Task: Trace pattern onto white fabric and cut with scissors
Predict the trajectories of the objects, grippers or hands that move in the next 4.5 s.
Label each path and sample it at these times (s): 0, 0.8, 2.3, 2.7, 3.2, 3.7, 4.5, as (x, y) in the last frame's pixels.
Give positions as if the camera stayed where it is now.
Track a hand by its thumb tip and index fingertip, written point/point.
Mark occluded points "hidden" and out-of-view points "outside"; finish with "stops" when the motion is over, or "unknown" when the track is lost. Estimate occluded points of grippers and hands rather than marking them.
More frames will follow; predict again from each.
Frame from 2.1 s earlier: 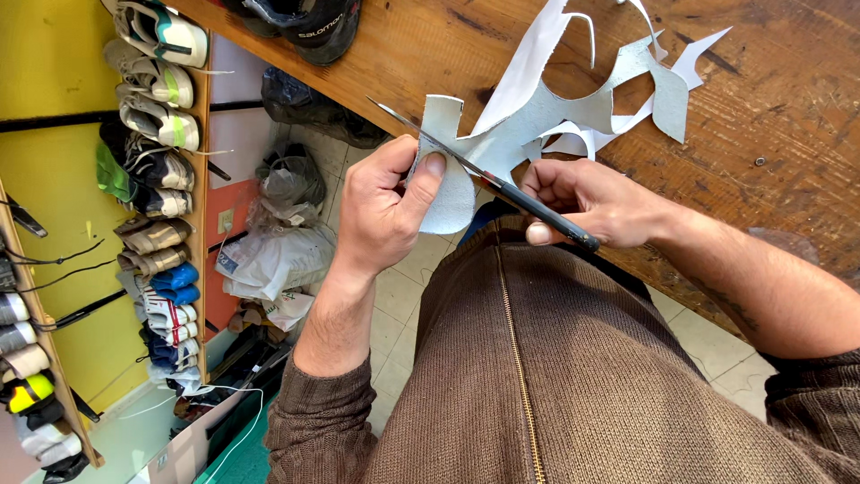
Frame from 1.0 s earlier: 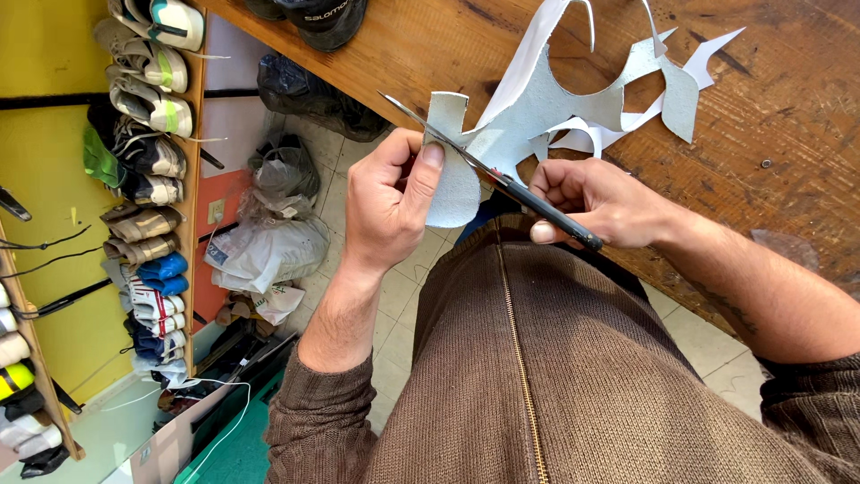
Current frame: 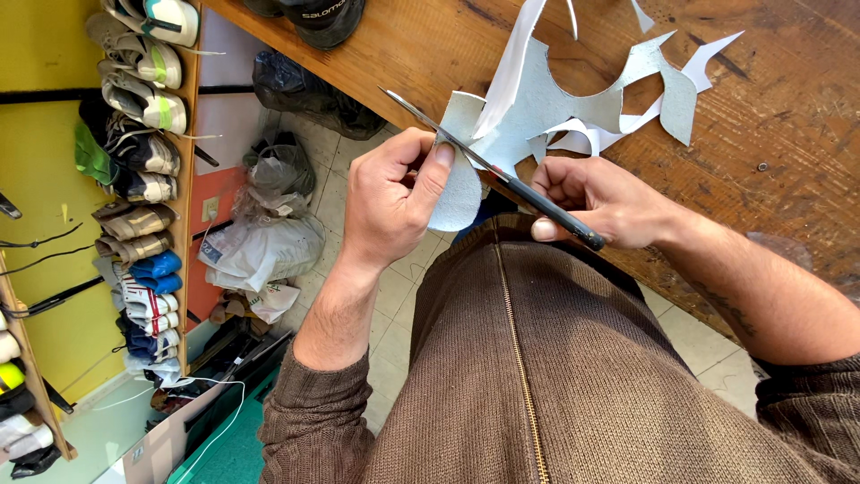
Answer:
black-handled scissors: (497, 173) (495, 169) (491, 160) (490, 144) (560, 67) (644, 69) (493, 139)
small rounded white fabric piece: (456, 192) (453, 186) (457, 187) (456, 170) (480, 115) (521, 157) (446, 245)
large white fabric sheet with cutouts: (532, 102) (524, 94) (514, 86) (501, 77) (476, 74) stops
left hand: (443, 144)/(446, 168) (437, 137)/(446, 162) (455, 134)/(453, 161) (451, 118)/(451, 144) (442, 92)/(460, 82) (460, 152)/(488, 126) (444, 259)/(449, 254)
right hand: (531, 233)/(541, 215) (528, 230)/(537, 211) (517, 224)/(522, 202) (517, 206)/(527, 191) (516, 156)/(541, 122) (557, 146)/(601, 125) (436, 212)/(476, 190)

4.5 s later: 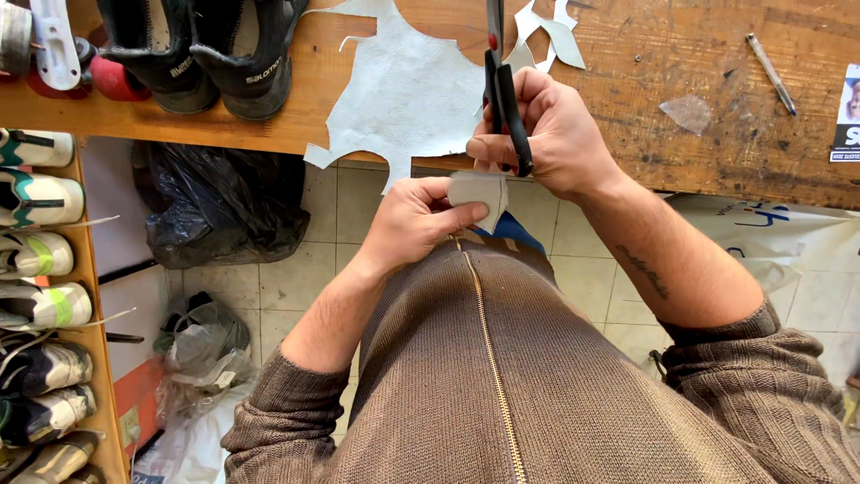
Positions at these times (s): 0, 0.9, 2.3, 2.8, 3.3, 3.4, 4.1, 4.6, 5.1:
black-handled scissors: (494, 54) (499, 113) (473, 209) stops
small rounded white fabric piece: (478, 199) (426, 160) (410, 155) (410, 152) (415, 157) (414, 157) (414, 156) (414, 156) (412, 163)
left hand: (485, 211)/(485, 208) (449, 180)/(445, 175) (433, 170)/(423, 172) (435, 167)/(426, 171) (443, 172)/(430, 183) (443, 172)/(430, 184) (443, 170)/(432, 182) (442, 171)/(430, 180) (436, 169)/(424, 180)
right hand: (468, 152)/(492, 115) (463, 193)/(484, 168) (481, 264)/(491, 248) stops

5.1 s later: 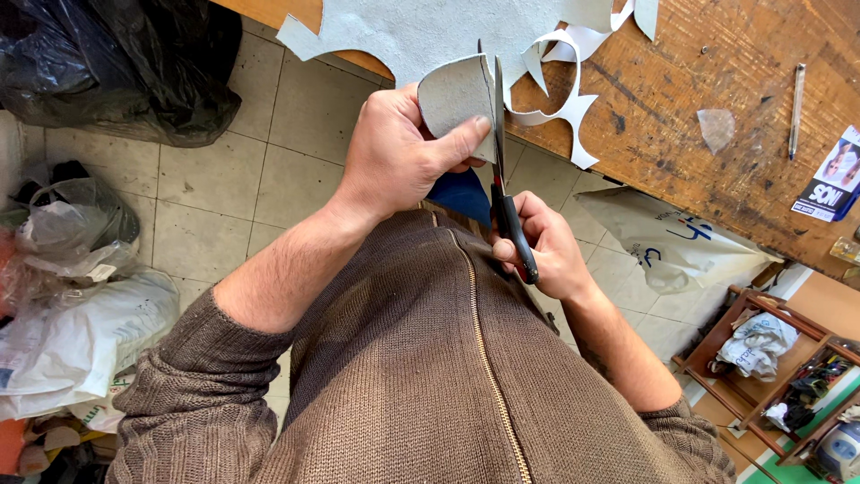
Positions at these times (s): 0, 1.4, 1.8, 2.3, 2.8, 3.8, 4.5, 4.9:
small rounded white fabric piece: (458, 102) (460, 107) (458, 114) (462, 125) (459, 125) (455, 134) (461, 143) (463, 146)
left hand: (487, 122)/(466, 130) (485, 129)/(456, 144) (480, 127)/(450, 143) (483, 132)/(445, 151) (482, 134)/(441, 153) (471, 122)/(460, 130) (476, 132)/(459, 145) (477, 134)/(459, 149)

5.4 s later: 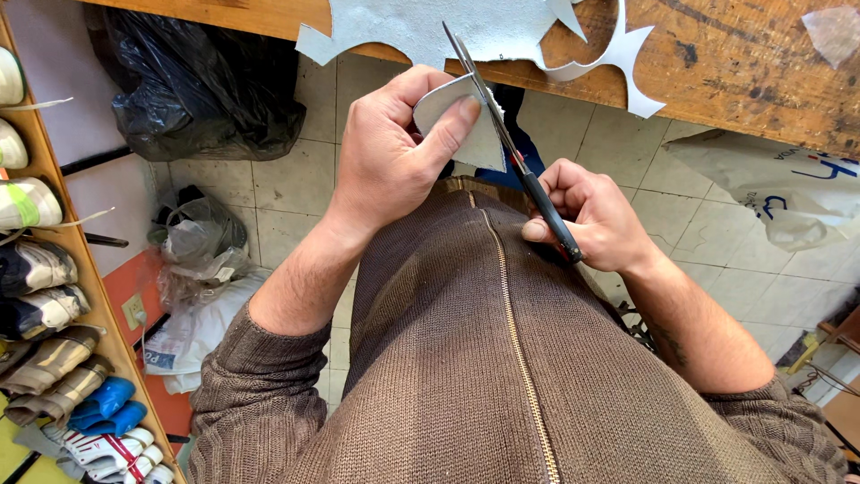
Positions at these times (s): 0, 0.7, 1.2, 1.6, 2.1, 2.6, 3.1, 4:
black-handled scissors: (517, 159) (519, 159) (521, 153) (521, 151) (521, 152) (519, 151) (523, 148) (567, 106)
small rounded white fabric piece: (464, 122) (467, 130) (472, 129) (471, 129) (469, 128) (474, 131) (496, 128) (604, 65)
left hand: (473, 102)/(461, 116) (474, 103)/(481, 111) (480, 105)/(483, 116) (478, 103)/(481, 113) (473, 99)/(474, 116) (473, 95)/(475, 112) (497, 93)/(492, 109) (618, 7)/(603, 38)
right hand: (524, 233)/(543, 207) (528, 234)/(540, 205) (528, 229)/(540, 202) (529, 229)/(543, 203) (526, 226)/(546, 201) (526, 227)/(539, 199) (531, 223)/(543, 197) (571, 179)/(576, 156)

